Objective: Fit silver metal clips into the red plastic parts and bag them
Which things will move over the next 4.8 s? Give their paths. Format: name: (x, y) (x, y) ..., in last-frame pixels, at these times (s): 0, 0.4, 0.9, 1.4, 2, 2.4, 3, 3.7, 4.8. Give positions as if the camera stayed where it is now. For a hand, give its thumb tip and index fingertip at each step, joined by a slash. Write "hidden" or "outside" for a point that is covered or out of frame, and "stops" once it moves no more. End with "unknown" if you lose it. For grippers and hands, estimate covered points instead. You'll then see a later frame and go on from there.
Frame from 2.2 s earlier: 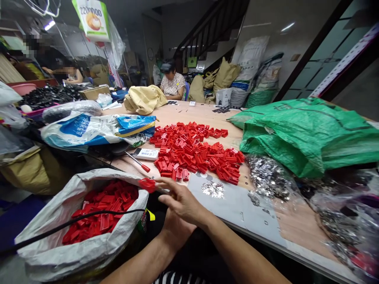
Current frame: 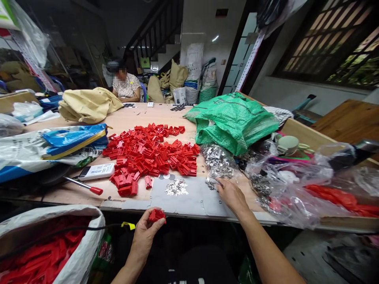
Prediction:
red plastic part: (157, 215) (157, 217) (157, 218) (157, 219) (158, 218) (156, 218) (159, 219) (159, 220) (189, 201)
small yellow-handled screwdriver: (217, 181) (210, 184) (201, 186) (192, 189) (212, 192) (215, 189) (204, 187) (205, 187) (207, 192)
small bunch of silver metal clips: (210, 185) (210, 183) (208, 185) (207, 190) (206, 197) (199, 196) stops
left hand: (163, 218)/(159, 209) (164, 218)/(160, 210) (165, 219)/(161, 212) (164, 220)/(160, 212) (165, 219)/(161, 212) (163, 220)/(159, 213) (166, 221)/(163, 213) (166, 222)/(164, 215) (197, 190)/(192, 196)
right hand: (218, 185)/(216, 178) (211, 177)/(208, 177) (208, 179)/(206, 180) (195, 196)/(192, 194) (211, 198)/(209, 196) (209, 189)/(207, 190) (202, 191)/(202, 190) (203, 189)/(202, 189) (202, 191)/(202, 192)

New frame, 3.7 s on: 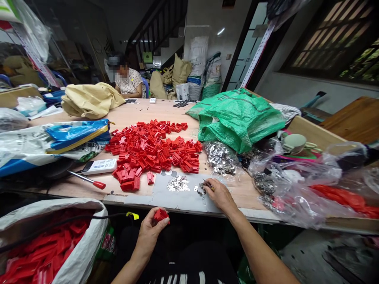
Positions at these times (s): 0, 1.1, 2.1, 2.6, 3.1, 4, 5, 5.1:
red plastic part: (160, 215) (191, 198) (193, 193) (193, 192) (189, 190) (175, 206) (173, 208) (172, 208)
small yellow-handled screwdriver: (207, 184) (210, 189) (208, 190) (207, 191) (203, 192) (205, 183) stops
left hand: (168, 217)/(166, 210) (200, 187)/(194, 192) (193, 195)/(193, 194) (196, 195)/(198, 189) (195, 192)/(194, 189) (182, 208)/(178, 201) (179, 212)/(174, 202) (179, 212)/(174, 202)
right hand: (205, 186)/(204, 186) (205, 188)/(204, 189) (205, 193)/(203, 193) (206, 193)/(205, 195) (202, 194)/(201, 195) (205, 186)/(203, 187) stops

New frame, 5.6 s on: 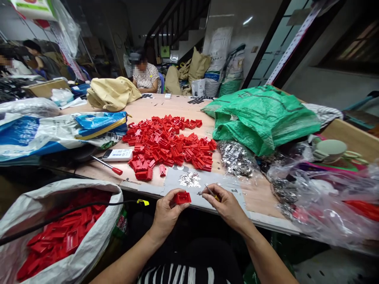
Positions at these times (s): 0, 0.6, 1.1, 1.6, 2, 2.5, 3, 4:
red plastic part: (182, 198) (183, 201) (183, 201) (181, 199) (183, 201) (185, 204) (184, 209) (171, 210)
small yellow-handled screwdriver: (213, 194) (196, 198) (196, 198) (199, 195) (198, 196) (198, 196) (197, 205) (193, 186)
left hand: (189, 203)/(185, 192) (189, 204)/(188, 192) (188, 204)/(186, 192) (186, 204)/(183, 192) (188, 206)/(187, 193) (190, 209)/(188, 196) (189, 215)/(189, 202) (175, 215)/(174, 204)
right hand: (204, 193)/(204, 195) (194, 199)/(190, 202) (191, 197)/(189, 203) (190, 195)/(191, 199) (189, 199)/(194, 198) (192, 197)/(194, 201) (188, 206)/(190, 204) (189, 188)/(188, 189)

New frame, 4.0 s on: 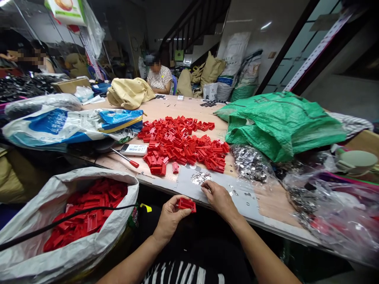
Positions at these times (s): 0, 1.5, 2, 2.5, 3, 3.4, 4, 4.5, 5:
red plastic part: (187, 205) (191, 193) (191, 195) (192, 195) (193, 195) (194, 196) (194, 195) (196, 194) (189, 188)
small yellow-handled screwdriver: (207, 185) (204, 186) (205, 191) (206, 187) (205, 191) (207, 192) (209, 191) (209, 192) (204, 194)
left hand: (191, 209)/(189, 200) (197, 197)/(194, 188) (197, 199)/(195, 189) (197, 199)/(195, 189) (197, 199)/(196, 190) (199, 199)/(199, 190) (201, 200)/(198, 191) (203, 201)/(201, 192) (193, 194)/(195, 184)
right hand: (203, 187)/(202, 188) (195, 186)/(197, 190) (197, 190)/(197, 190) (200, 187)/(198, 187) (198, 190)/(202, 195) (198, 190)/(203, 195) (199, 189)/(203, 195) (201, 192)/(203, 195) (202, 194)/(198, 193)

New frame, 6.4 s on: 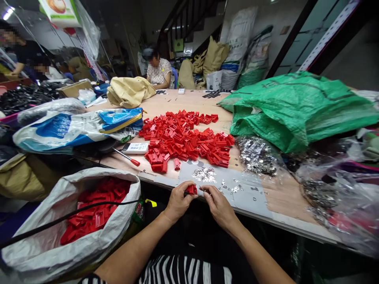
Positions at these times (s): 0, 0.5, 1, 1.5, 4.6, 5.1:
red plastic part: (191, 190) (186, 200) (179, 216) (143, 202) hidden hidden
red plastic part: hidden hidden hidden hidden (172, 176) (190, 244)
small yellow-handled screwdriver: (205, 190) (198, 201) hidden hidden (182, 179) (203, 233)
left hand: (196, 194)/(197, 185) (182, 193)/(183, 196) (173, 203)/(178, 205) (145, 203)/(162, 199) (167, 219)/(172, 218) (195, 239)/(194, 234)
right hand: (205, 192)/(200, 190) (195, 205)/(188, 191) (187, 212)/(179, 209) (143, 213)/(144, 205) (172, 180)/(174, 177) (196, 236)/(195, 236)

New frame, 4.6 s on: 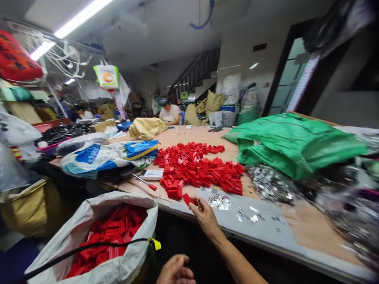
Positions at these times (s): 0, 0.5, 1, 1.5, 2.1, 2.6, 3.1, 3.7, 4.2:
red plastic part: (189, 200) (214, 283) (212, 262) (216, 247) (213, 236) (214, 245) (213, 245) (214, 250) (217, 257)
small yellow-handled screwdriver: (198, 204) (228, 270) (256, 223) (252, 219) (230, 237) (229, 247) (241, 246) (234, 250) (235, 256)
left hand: (184, 256)/(189, 258) (220, 274)/(217, 272) (211, 254)/(212, 246) (217, 245)/(212, 235) (220, 244)/(215, 228) (220, 252)/(217, 233) (218, 252)/(215, 234) (222, 258)/(219, 240) (224, 267)/(221, 248)
right hand: (190, 203)/(190, 202) (220, 273)/(219, 276) (254, 225)/(251, 225) (252, 221)/(249, 221) (228, 240)/(223, 240) (225, 245)/(219, 246) (227, 241)/(228, 244) (222, 246)/(228, 251) (225, 260)/(227, 257)

